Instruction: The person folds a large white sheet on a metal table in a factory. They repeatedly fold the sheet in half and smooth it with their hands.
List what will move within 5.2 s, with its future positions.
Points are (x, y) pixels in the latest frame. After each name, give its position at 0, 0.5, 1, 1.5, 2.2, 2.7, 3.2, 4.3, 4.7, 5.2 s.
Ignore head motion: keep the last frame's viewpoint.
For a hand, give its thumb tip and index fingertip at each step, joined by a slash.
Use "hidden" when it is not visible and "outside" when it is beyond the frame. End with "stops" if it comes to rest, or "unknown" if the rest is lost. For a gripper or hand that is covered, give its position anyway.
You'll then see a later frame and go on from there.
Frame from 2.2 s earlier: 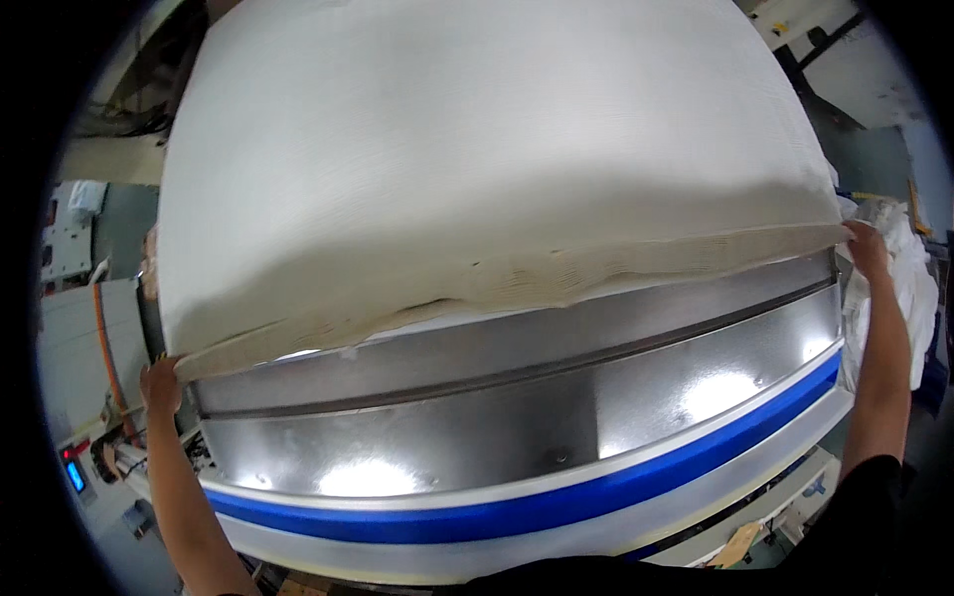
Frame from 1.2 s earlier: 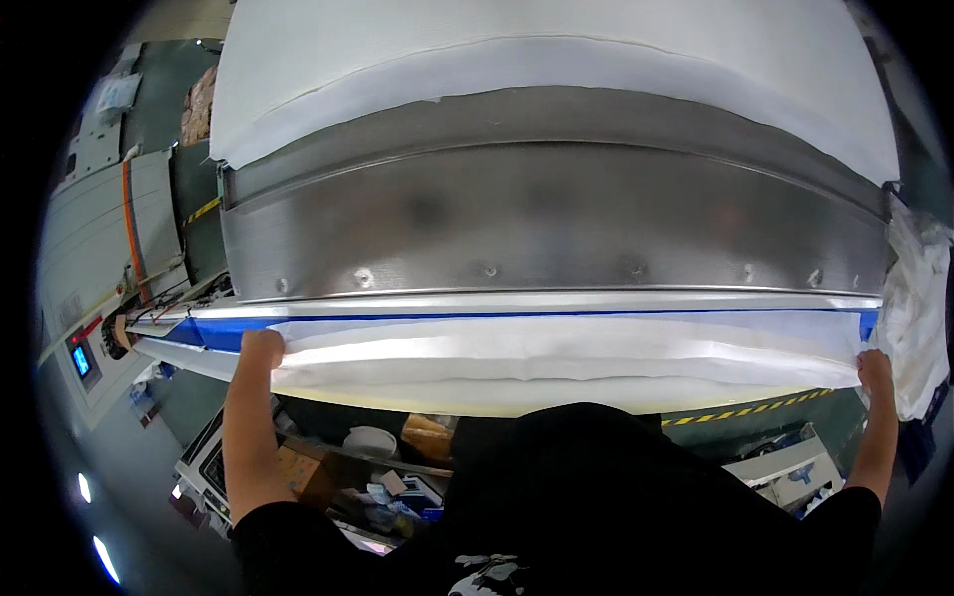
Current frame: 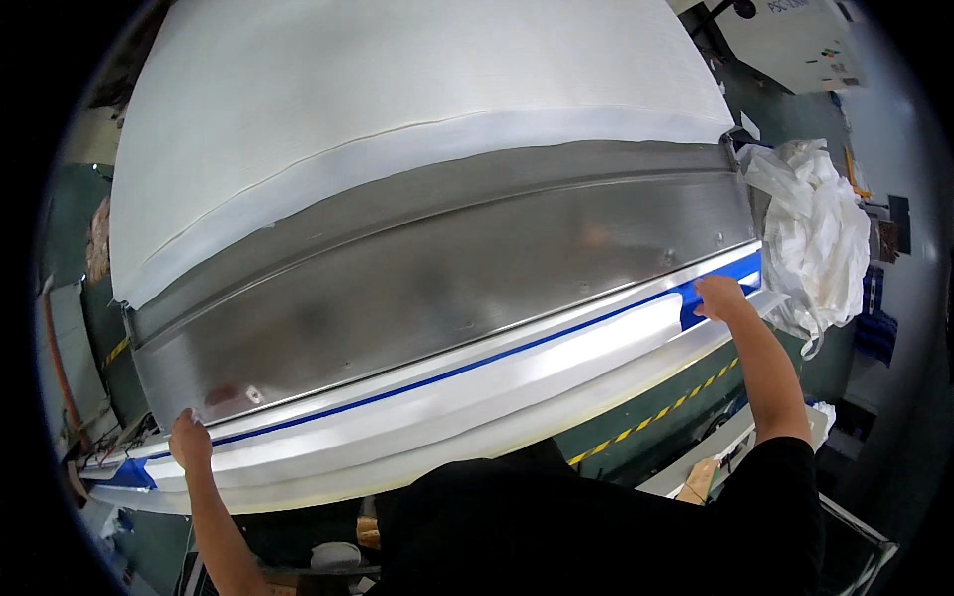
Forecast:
long stack of folded white tissue: hidden hidden hidden hidden (286, 200) (389, 198) (416, 196) (404, 187) (472, 403) (441, 419)
left hand: (194, 423)/(188, 410) (193, 333)/(175, 322) (198, 318)/(183, 306) (165, 308)/(147, 295) (149, 285)/(135, 275) (150, 317)/(140, 298) (141, 300)/(148, 288) (96, 352)/(98, 335) (181, 485)/(186, 473) (200, 472)/(198, 474)
right hand: (698, 312)/(702, 296) (512, 241)/(516, 234) (149, 247)/(155, 239) (146, 240)/(152, 235) (146, 241)/(153, 231) (201, 238)/(217, 232) (616, 104)/(622, 128) (801, 165)/(792, 145) (777, 285)/(770, 278) (763, 301)/(766, 303)

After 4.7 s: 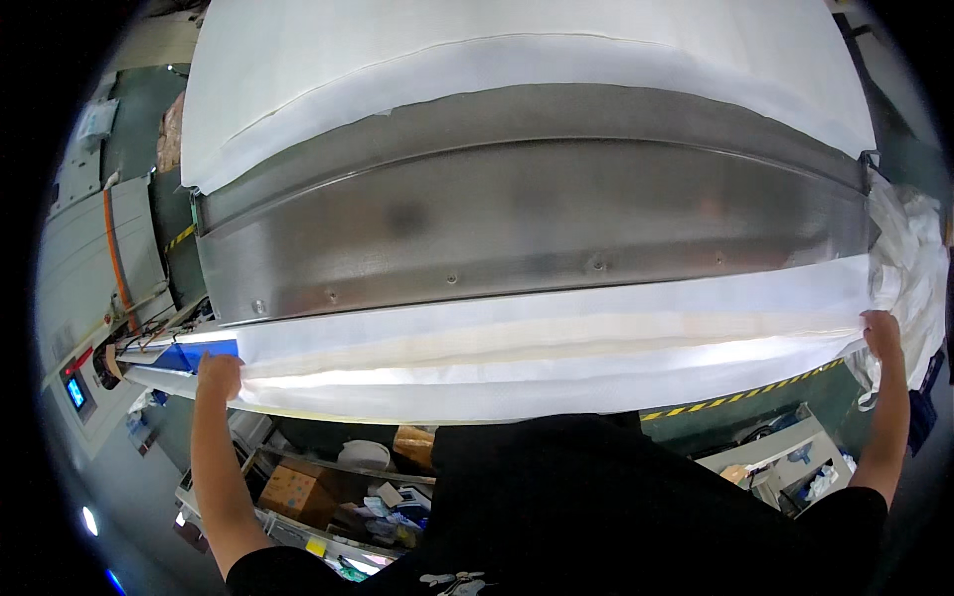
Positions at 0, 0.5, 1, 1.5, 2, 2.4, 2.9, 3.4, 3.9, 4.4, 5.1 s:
long stack of folded white tissue: (559, 343) (522, 351) (565, 346) (591, 333) (551, 336) (551, 336) (551, 336) (551, 336) (551, 336) (551, 336) hidden
long stack of folded white tissue: hidden hidden hidden hidden hidden hidden hidden hidden (346, 106) (350, 104) (492, 97)
left hand: (229, 377)/(238, 365) (252, 364)/(250, 365) (243, 328)/(235, 312) (294, 290)/(291, 276) (288, 283)/(279, 267) (275, 230)/(251, 217) (278, 209)/(262, 194) (264, 209)/(247, 194) (225, 174)/(209, 157) (227, 172)/(211, 160) (220, 207)/(214, 187)
right hand: (871, 330)/(866, 319) (852, 337)/(853, 341) (837, 356)/(841, 341) (830, 335)/(828, 327) (820, 309)/(821, 293) (741, 235)/(744, 227) (243, 135)/(251, 123) (226, 126)/(235, 117) (226, 127)/(236, 117) (227, 125)/(237, 116) (315, 115)/(332, 105)

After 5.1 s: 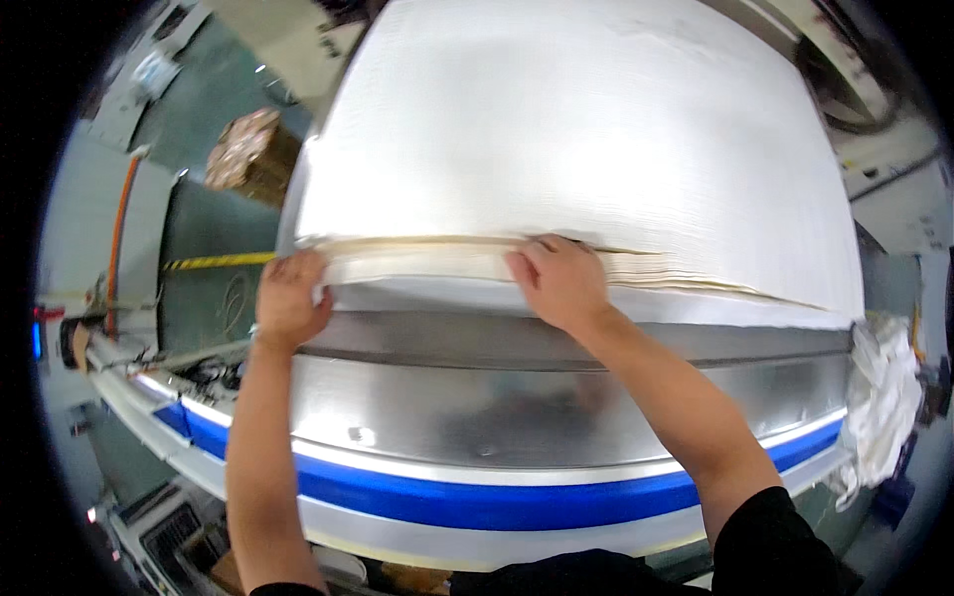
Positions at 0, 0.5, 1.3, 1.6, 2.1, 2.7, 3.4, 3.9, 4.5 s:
long stack of folded white tissue: (611, 277) (625, 285) (638, 319) (662, 289) (638, 487) (588, 506) (175, 411) stops
left hand: (320, 289)/(323, 261) (312, 254)/(314, 251) (265, 273)/(272, 264) (230, 265)/(241, 250) (271, 477)/(275, 464) (273, 456)/(266, 451) (313, 440)/(308, 425) (379, 353)/(355, 332) (405, 334)/(386, 309)
right hand: (515, 256)/(523, 250) (813, 295)/(805, 304) (849, 331)/(846, 320) (895, 343)/(895, 326) (850, 443)/(847, 436) (827, 460)/(827, 459) (797, 459)/(801, 443) (750, 403)/(753, 396) (372, 201)/(380, 198)

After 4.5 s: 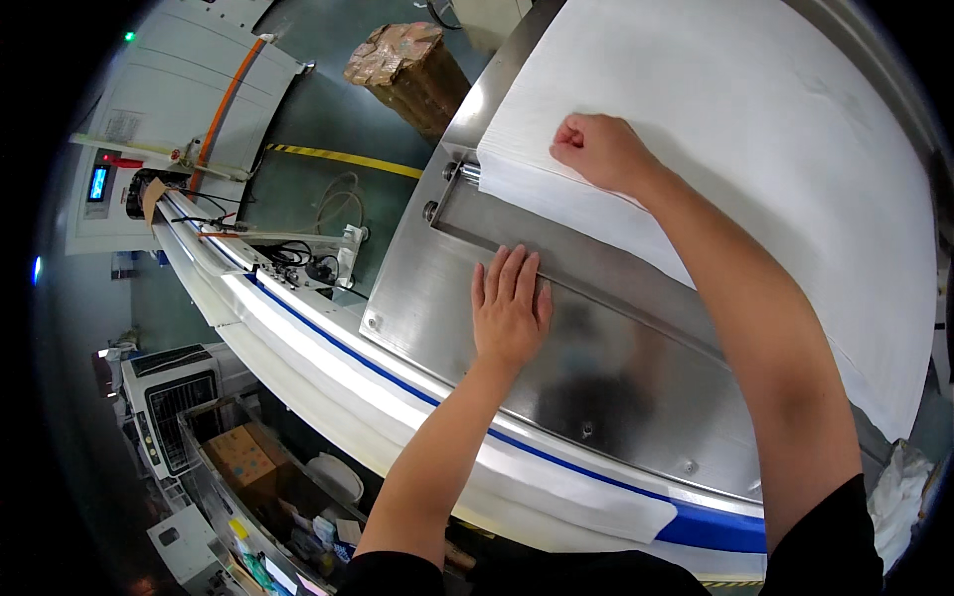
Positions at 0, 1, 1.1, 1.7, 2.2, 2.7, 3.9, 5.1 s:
long stack of folded white tissue: hidden (617, 204) (619, 207) (726, 295) (785, 334) (788, 359) (702, 532) (730, 528)
left hand: (543, 288)/(533, 257) (515, 184)/(512, 152) (515, 186)/(510, 156) (468, 217)/(481, 184) (454, 172)/(467, 163) (384, 167)/(389, 165) (348, 403)/(348, 393) (389, 341)/(388, 329)
right hand: (559, 147)/(564, 147) (555, 137)/(562, 137) (554, 138)/(561, 139) (704, 258)/(709, 264) (879, 391)/(873, 400) (889, 433)/(888, 428) (829, 560)/(829, 559) (817, 543)/(824, 536)

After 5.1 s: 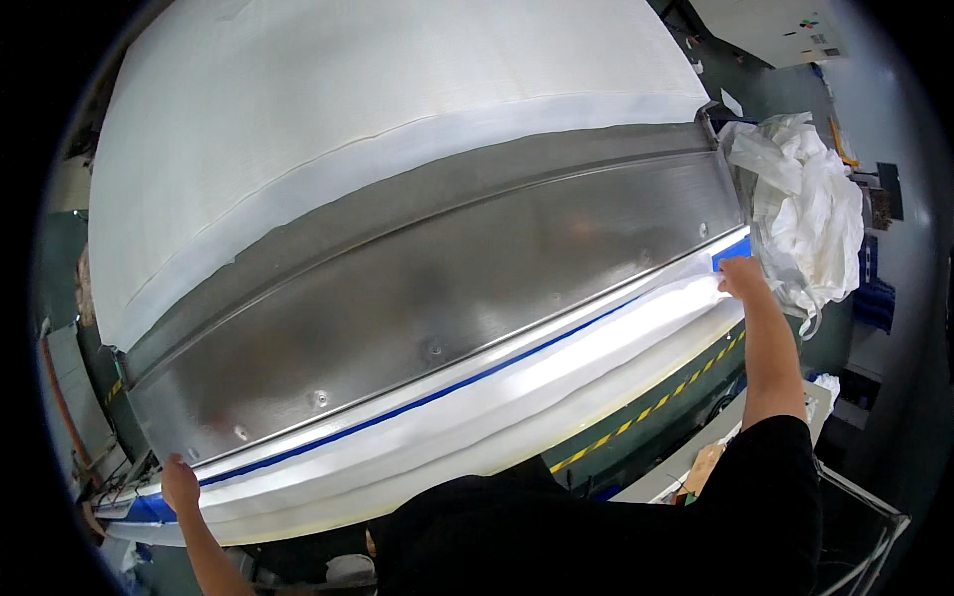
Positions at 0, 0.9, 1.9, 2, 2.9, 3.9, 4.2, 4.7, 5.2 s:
long stack of folded white tissue: (484, 399) (345, 461) (239, 502) (235, 505) (220, 514) (220, 514) (220, 514) (220, 514) hidden
left hand: (178, 467)/(176, 460) (235, 424)/(232, 415) (407, 452)/(403, 437) (404, 456)/(400, 443) (316, 455)/(298, 437) (183, 364)/(167, 355) (183, 368)/(167, 357) (131, 338)/(111, 329) (135, 339)/(122, 334)
right hand: (721, 285)/(725, 272) (575, 350)/(579, 326) (456, 444)/(456, 420) (456, 446)/(448, 411) (416, 393)/(418, 421) (123, 295)/(129, 285) stops

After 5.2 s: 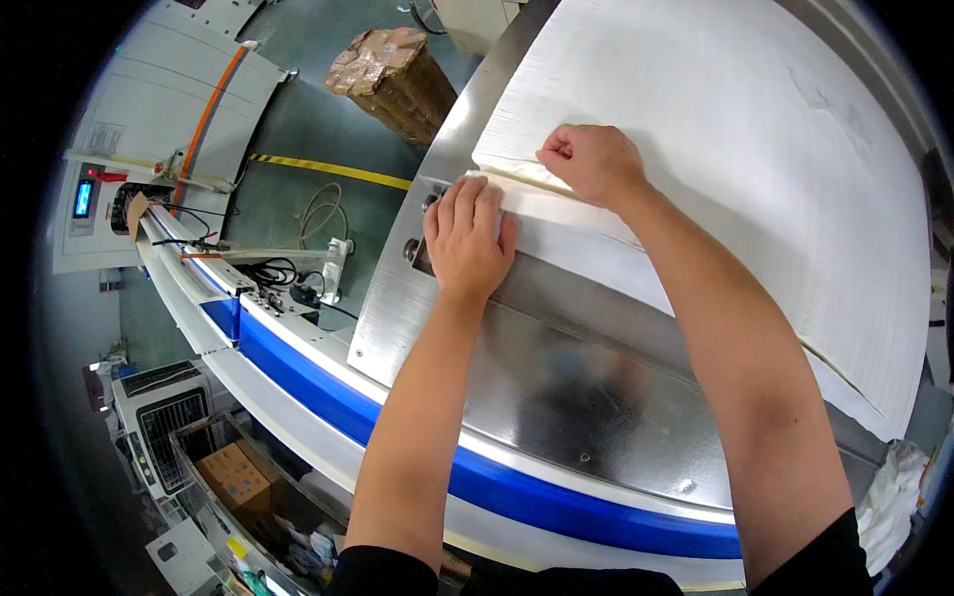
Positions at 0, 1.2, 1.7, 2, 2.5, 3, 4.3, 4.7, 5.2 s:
long stack of folded white tissue: (616, 228) (838, 384) (867, 380) (916, 437) (758, 553) (703, 562) hidden hidden hidden
left hand: (506, 215)/(495, 189) (384, 179)/(391, 173) (404, 183)/(410, 179) (340, 173)/(358, 162) (308, 418)/(315, 404) (329, 406)/(321, 401) outside/(563, 593) outside outside/(488, 593)
right hand: (546, 155)/(554, 156) (882, 432)/(883, 427) (887, 447)/(887, 439) (907, 463)/(911, 450) (841, 548)/(841, 542) (820, 557)/(820, 557) outside/(670, 595) outside/(642, 595) outside/(627, 589)

